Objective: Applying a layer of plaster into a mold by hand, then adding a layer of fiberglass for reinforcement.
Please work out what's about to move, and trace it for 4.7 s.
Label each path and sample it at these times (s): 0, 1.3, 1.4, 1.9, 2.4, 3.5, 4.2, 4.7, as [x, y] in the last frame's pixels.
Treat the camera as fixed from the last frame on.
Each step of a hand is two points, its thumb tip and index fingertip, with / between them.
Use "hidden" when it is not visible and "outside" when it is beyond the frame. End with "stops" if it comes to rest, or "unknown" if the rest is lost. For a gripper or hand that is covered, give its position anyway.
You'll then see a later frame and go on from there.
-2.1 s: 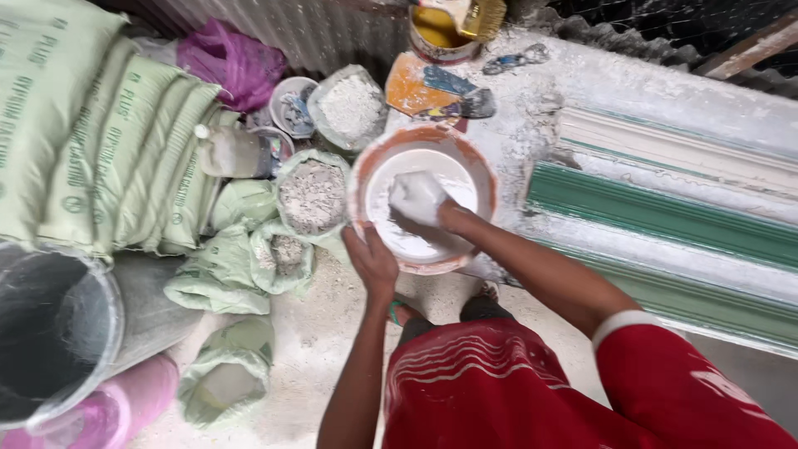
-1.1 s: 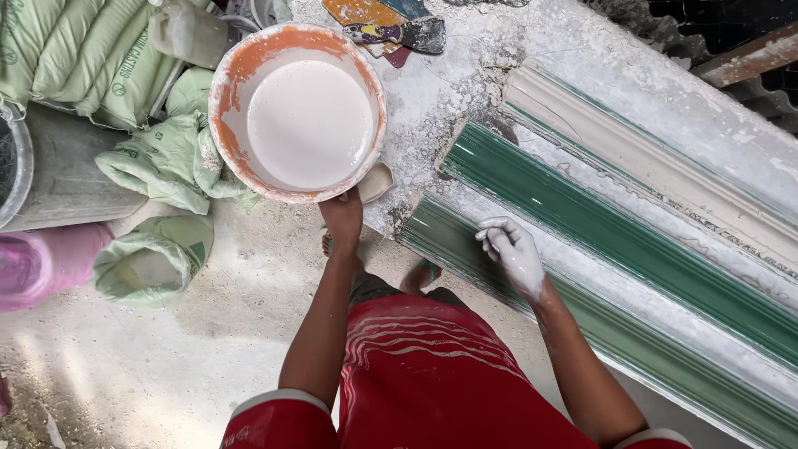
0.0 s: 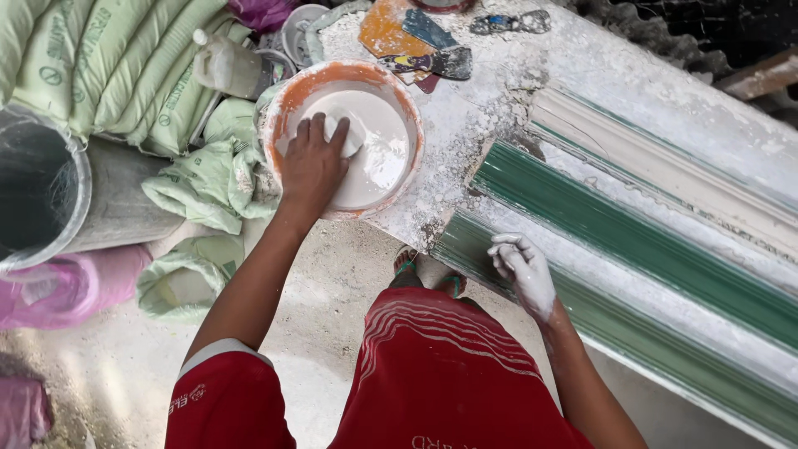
cut plastic bottle scoop: [342, 133] [352, 127] [361, 123] [483, 146] [502, 164] [558, 192] [772, 303] outside
left hand: [346, 167]/[347, 127] [320, 128]/[325, 122] [327, 119]/[337, 121] [460, 150]/[458, 138] [486, 163]/[485, 150] [542, 192]/[542, 169] [759, 302]/[759, 279] outside
right hand: [504, 256]/[496, 247] [523, 279]/[518, 268] [534, 282]/[529, 272] [602, 318]/[597, 309] [618, 317]/[614, 307] [638, 352]/[634, 342] outside outside

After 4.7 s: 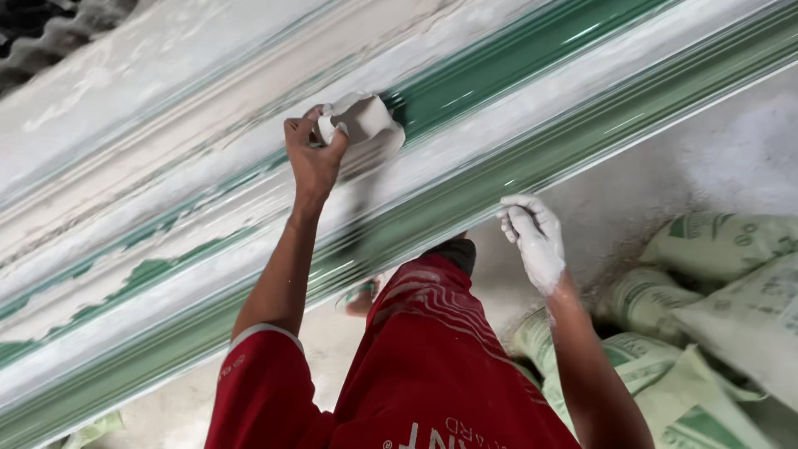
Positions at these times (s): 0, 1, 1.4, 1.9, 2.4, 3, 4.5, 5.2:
cut plastic bottle scoop: [359, 122] outside outside outside outside [423, 253] outside outside
left hand: [340, 133]/[323, 114] outside outside outside [784, 55]/[758, 39] [445, 242]/[417, 244] outside outside
right hand: [513, 216]/[503, 210] outside outside outside outside [556, 177]/[548, 177] [108, 383]/[104, 389] [132, 352]/[132, 357]

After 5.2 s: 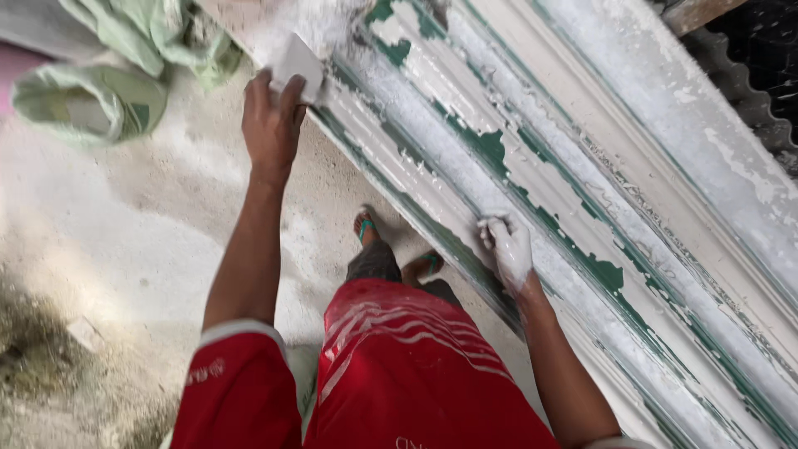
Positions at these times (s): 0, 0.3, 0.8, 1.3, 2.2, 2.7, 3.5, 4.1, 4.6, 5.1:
cut plastic bottle scoop: [295, 67] [298, 47] outside outside outside outside outside hidden hidden hidden
left hand: [304, 102]/[300, 86] [311, 85]/[303, 65] [383, 33]/outside [375, 33]/[378, 14] outside [337, 29]/[312, 8] [421, 34]/[384, 15] [541, 177]/[505, 149] [686, 338]/[651, 310] outside/[761, 434]
right hand: [491, 225]/[485, 225] [456, 198]/[446, 195] [466, 143]/[457, 139] [459, 106]/[451, 104] outside/[396, 8] outside/[433, 2] [395, 26]/[387, 2] [521, 175]/[509, 145] [671, 342]/[655, 310] outside/[771, 439]

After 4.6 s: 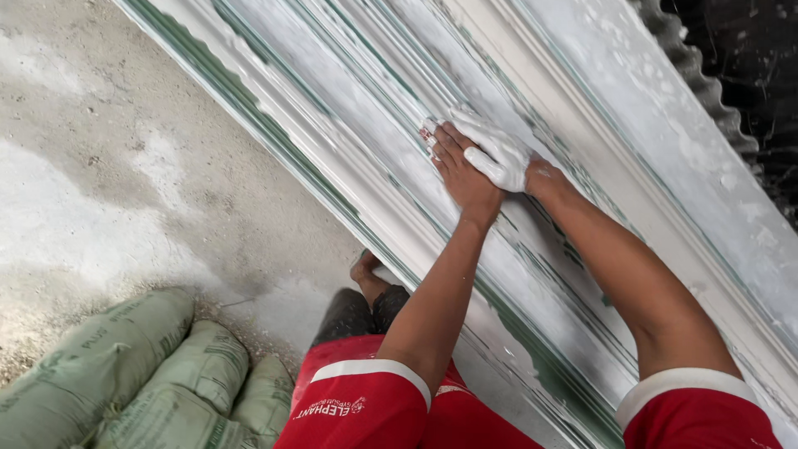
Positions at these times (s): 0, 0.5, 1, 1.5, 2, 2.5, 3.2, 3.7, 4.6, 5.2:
left hand: [485, 163]/[447, 132] [617, 307]/[579, 280] [736, 446]/[705, 423] outside outside outside outside/[544, 410] [342, 263]/[350, 237] outside outside
right hand: [464, 163]/[450, 131] [606, 316]/[587, 283] outside/[718, 433] outside outside outside [602, 326]/[609, 294] [473, 157]/[495, 139] outside outside

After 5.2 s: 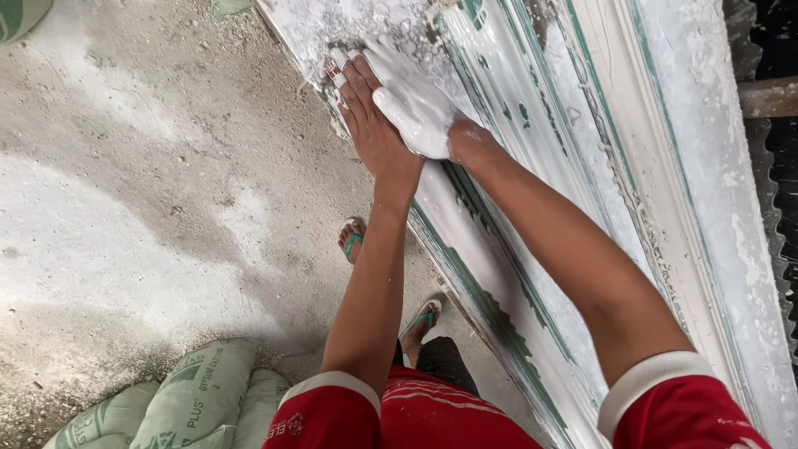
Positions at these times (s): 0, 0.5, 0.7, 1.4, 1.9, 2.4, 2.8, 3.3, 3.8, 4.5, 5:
left hand: [416, 99]/[357, 64] [505, 272]/[478, 247] [548, 337]/[529, 318] outside outside outside outside outside outside outside outside
right hand: [381, 97]/[367, 52] [479, 280]/[468, 249] [528, 357]/[518, 332] outside outside outside outside outside outside outside [544, 354]/[546, 340]

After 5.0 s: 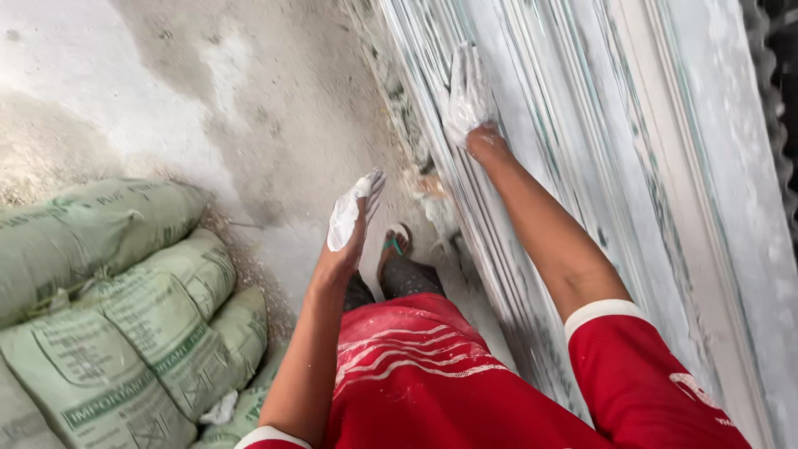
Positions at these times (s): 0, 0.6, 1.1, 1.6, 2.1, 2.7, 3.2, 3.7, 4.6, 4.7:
left hand: [365, 199]/[379, 182] outside outside outside outside outside outside outside outside outside
right hand: [473, 149]/[480, 147] outside outside outside outside outside outside outside outside outside

